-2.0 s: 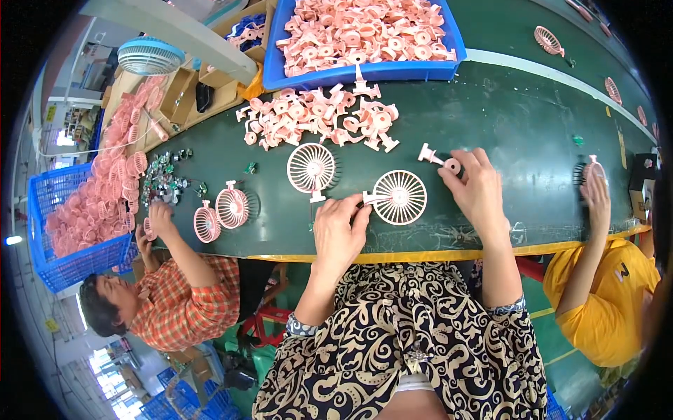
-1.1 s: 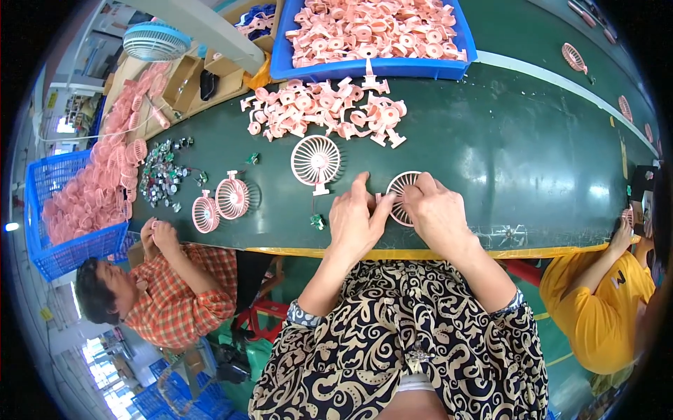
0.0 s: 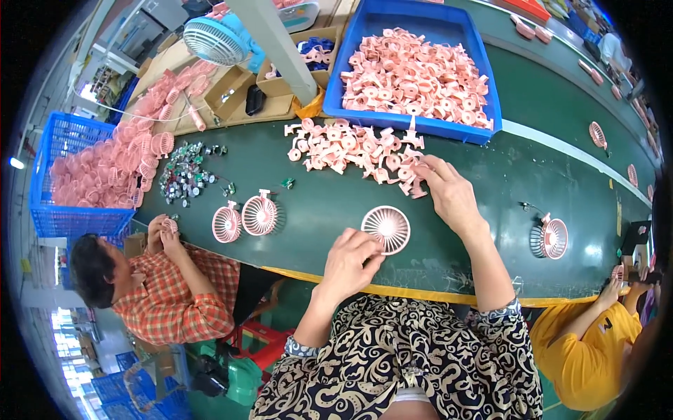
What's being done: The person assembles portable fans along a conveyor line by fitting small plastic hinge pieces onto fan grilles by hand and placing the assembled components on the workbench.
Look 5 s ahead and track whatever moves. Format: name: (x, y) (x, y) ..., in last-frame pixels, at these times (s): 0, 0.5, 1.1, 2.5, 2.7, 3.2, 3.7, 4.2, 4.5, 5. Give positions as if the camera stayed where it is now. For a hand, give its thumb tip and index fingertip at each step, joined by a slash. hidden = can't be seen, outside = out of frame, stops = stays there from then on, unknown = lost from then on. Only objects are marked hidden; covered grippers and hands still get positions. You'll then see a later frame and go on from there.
pink round fan grille: (385, 230) (393, 243) (392, 243) (398, 253) (401, 256) (402, 255) (401, 255) (403, 254) (400, 254) (532, 238)
pink plastic hinge piece: hidden hidden (417, 174) (476, 225) (455, 233) (392, 254) (391, 253) (391, 252) (389, 251) (527, 230)
left hand: (376, 255)/(378, 246) (361, 248)/(359, 223) (356, 252)/(367, 231) (364, 248)/(362, 244) (364, 250)/(363, 247) (364, 250)/(363, 252) (380, 246)/(370, 231) (383, 245)/(372, 230) (385, 246)/(375, 232) (294, 230)/(274, 213)
right hand: (435, 182)/(419, 168) (421, 189)/(413, 174) (420, 189)/(421, 171) (472, 235)/(480, 226) (453, 244)/(462, 231) (398, 260)/(403, 252) (398, 260)/(406, 257) (397, 259)/(404, 254) (394, 269)/(400, 253) (515, 252)/(527, 241)

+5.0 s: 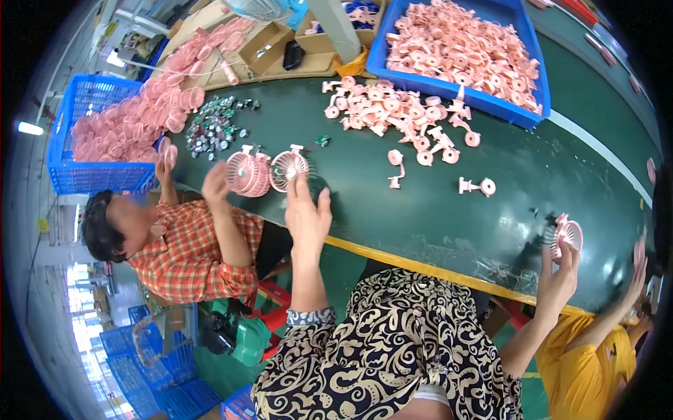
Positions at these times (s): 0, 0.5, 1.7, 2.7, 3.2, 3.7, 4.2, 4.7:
pink round fan grille: (566, 239) (584, 245) hidden hidden hidden hidden hidden hidden
pink round fan grille: (289, 171) (406, 210) (420, 210) (442, 223) (446, 225) (445, 225) (508, 226) (580, 228)
pink round fan grille: hidden (255, 174) (255, 174) (255, 174) (255, 174) (255, 174) (255, 174) (288, 172)
pink plastic hinge piece: (563, 230) (582, 236) hidden hidden hidden hidden hidden hidden
pink plastic hinge piece: (476, 187) (477, 188) (479, 215) (465, 219) (434, 223) (433, 223) (498, 216) (578, 219)
left hand: (325, 190)/(306, 171) (388, 229)/(398, 213) (380, 222)/(385, 203) (397, 223)/(398, 219) (400, 220)/(401, 218) (420, 214)/(406, 194) (329, 177)/(315, 166) (257, 184)/(273, 180)
right hand: (546, 250)/(559, 241) (487, 198)/(485, 182) (477, 224)/(487, 208) (453, 226)/(465, 214) (434, 231)/(441, 224) (433, 232)/(438, 224) (499, 237)/(512, 218) (449, 188)/(455, 176)

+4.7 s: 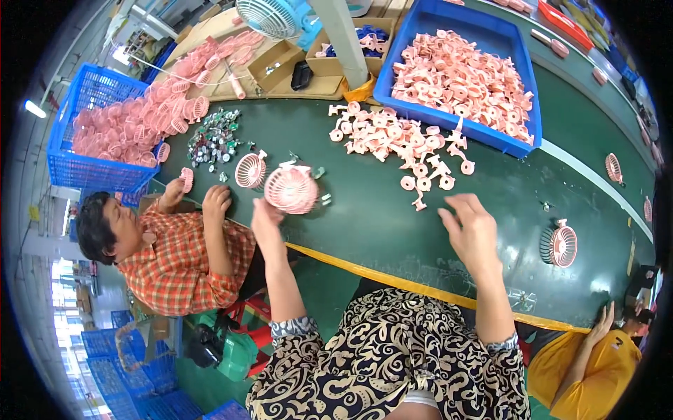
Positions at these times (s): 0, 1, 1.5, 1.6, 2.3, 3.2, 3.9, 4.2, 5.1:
pink round fan grille: (289, 189) (378, 201) (433, 246) (433, 246) (443, 250) (441, 251) (441, 250) (516, 250) (569, 248)
pink round fan grille: hidden (354, 187) (354, 187) (354, 187) (354, 187) (354, 187) (354, 187) (354, 187) (424, 252)
pink plastic hinge piece: (414, 191) (474, 241) (479, 242) (480, 242) (442, 247) (428, 249) (429, 247) (507, 241) (566, 240)
left hand: (258, 198)/(273, 197) (382, 231)/(350, 182) (399, 260)/(399, 222) (396, 255)/(396, 232) (402, 248)/(400, 242) (419, 245)/(404, 222) (420, 249)/(411, 228) (381, 220)/(369, 175) (425, 281)/(419, 222)
right hand: (445, 212)/(450, 201) (476, 237)/(480, 227) (477, 249)/(486, 235) (477, 249)/(488, 235) (442, 255)/(451, 243) (432, 255)/(436, 253) (427, 263)/(434, 250) (501, 267)/(516, 250) (443, 187)/(446, 178)

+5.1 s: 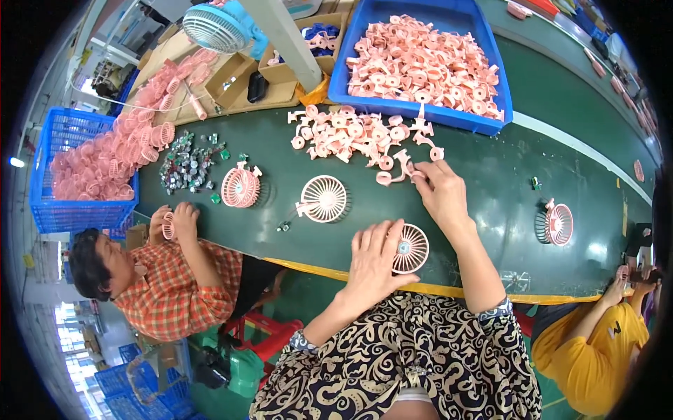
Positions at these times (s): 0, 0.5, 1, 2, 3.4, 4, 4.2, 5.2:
pink round fan grille: (405, 248) (404, 244) (409, 250) (410, 251) (519, 229) (553, 227) (553, 227) hidden
pink round fan grille: (324, 198) (324, 198) (324, 198) (324, 198) (341, 210) (376, 231) (373, 229) (403, 239)
pink plastic hinge piece: (414, 171) (450, 209) (460, 223) (397, 250) (511, 219) (553, 218) hidden hidden
pink plastic hinge piece: (392, 175) (392, 175) (392, 175) (392, 175) (392, 175) (382, 182) (406, 196) (432, 230)
left hand: (412, 275)/(396, 218) (372, 249)/(368, 232) (376, 249)/(374, 244) (392, 246)/(375, 224) (355, 238)/(353, 222) (351, 243)/(345, 220) (348, 237)/(342, 224) (372, 242)/(366, 239)
right hand: (417, 177)/(419, 167) (455, 225)/(454, 218) (460, 232)/(468, 217) (413, 261)/(414, 253) (497, 242)/(513, 229) (398, 195)/(393, 179) (421, 204)/(419, 186) (435, 237)/(443, 221)

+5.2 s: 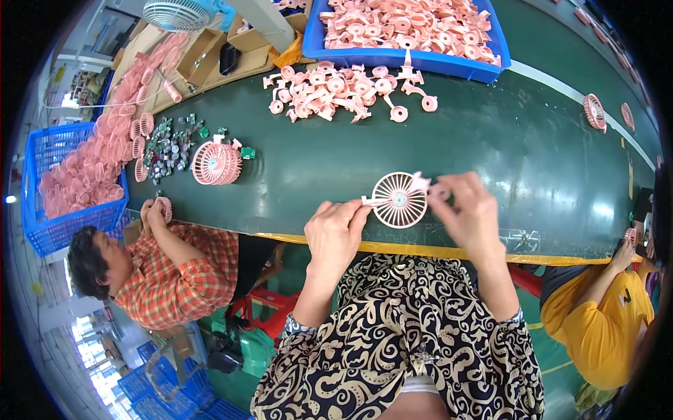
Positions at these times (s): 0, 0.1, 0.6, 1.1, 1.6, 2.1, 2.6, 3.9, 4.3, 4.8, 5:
pink round fan grille: (400, 199) (405, 200) (407, 202) (407, 202) (409, 200) (560, 184) (592, 200) hidden hidden hidden hidden
pink round fan grille: (214, 163) (214, 163) (214, 163) (214, 163) (214, 163) (233, 152) (312, 151) (427, 199) stops
pink plastic hinge piece: (431, 188) (399, 200) (392, 203) (391, 202) (400, 194) (558, 172) hidden hidden hidden hidden hidden
pink plastic hinge piece: (422, 97) (422, 97) (422, 97) (422, 97) (422, 97) (422, 97) (425, 94) (413, 196) stops
left hand: (368, 206)/(361, 203) (373, 207)/(366, 206) (370, 207)/(367, 206) (382, 200)/(367, 189) (381, 191)/(368, 174) (208, 137)/(214, 148) (310, 192)/(289, 168) (391, 212)/(387, 191) (381, 203)/(380, 200) (390, 197)/(383, 193) (400, 193)/(380, 172)
right hand: (436, 195)/(443, 178) (410, 204)/(417, 189) (404, 205)/(409, 193) (406, 205)/(410, 201) (409, 225)/(412, 198) (531, 186)/(543, 176) (428, 109)/(434, 92) (419, 202)/(427, 190) (419, 202)/(426, 190) (418, 204)/(423, 198) (419, 204)/(423, 199)

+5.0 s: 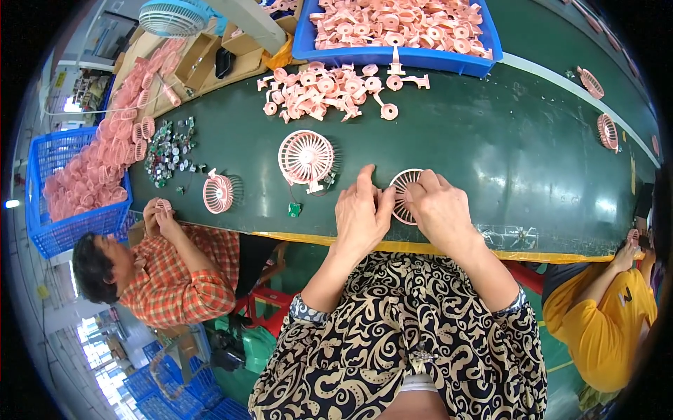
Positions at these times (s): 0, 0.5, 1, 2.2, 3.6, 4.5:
pink round fan grille: (412, 196) (469, 186) (574, 174) hidden hidden hidden
pink round fan grille: (306, 157) (306, 157) (308, 158) (398, 187) (398, 187) (407, 188)
pink plastic hinge piece: (400, 196) (453, 179) (570, 163) hidden hidden hidden
pink plastic hinge piece: (385, 106) (385, 106) (385, 106) (437, 152) (381, 190) (392, 186)
left hand: (392, 191)/(372, 170) (373, 187)/(362, 167) (330, 173)/(279, 151) (364, 196)/(357, 179) (359, 194)/(360, 189) (377, 185)/(368, 167)
right hand: (411, 202)/(416, 196) (459, 210)/(472, 186) (421, 134)/(432, 119) (443, 161)/(448, 143) (400, 194)/(402, 181) (402, 215)/(407, 186)

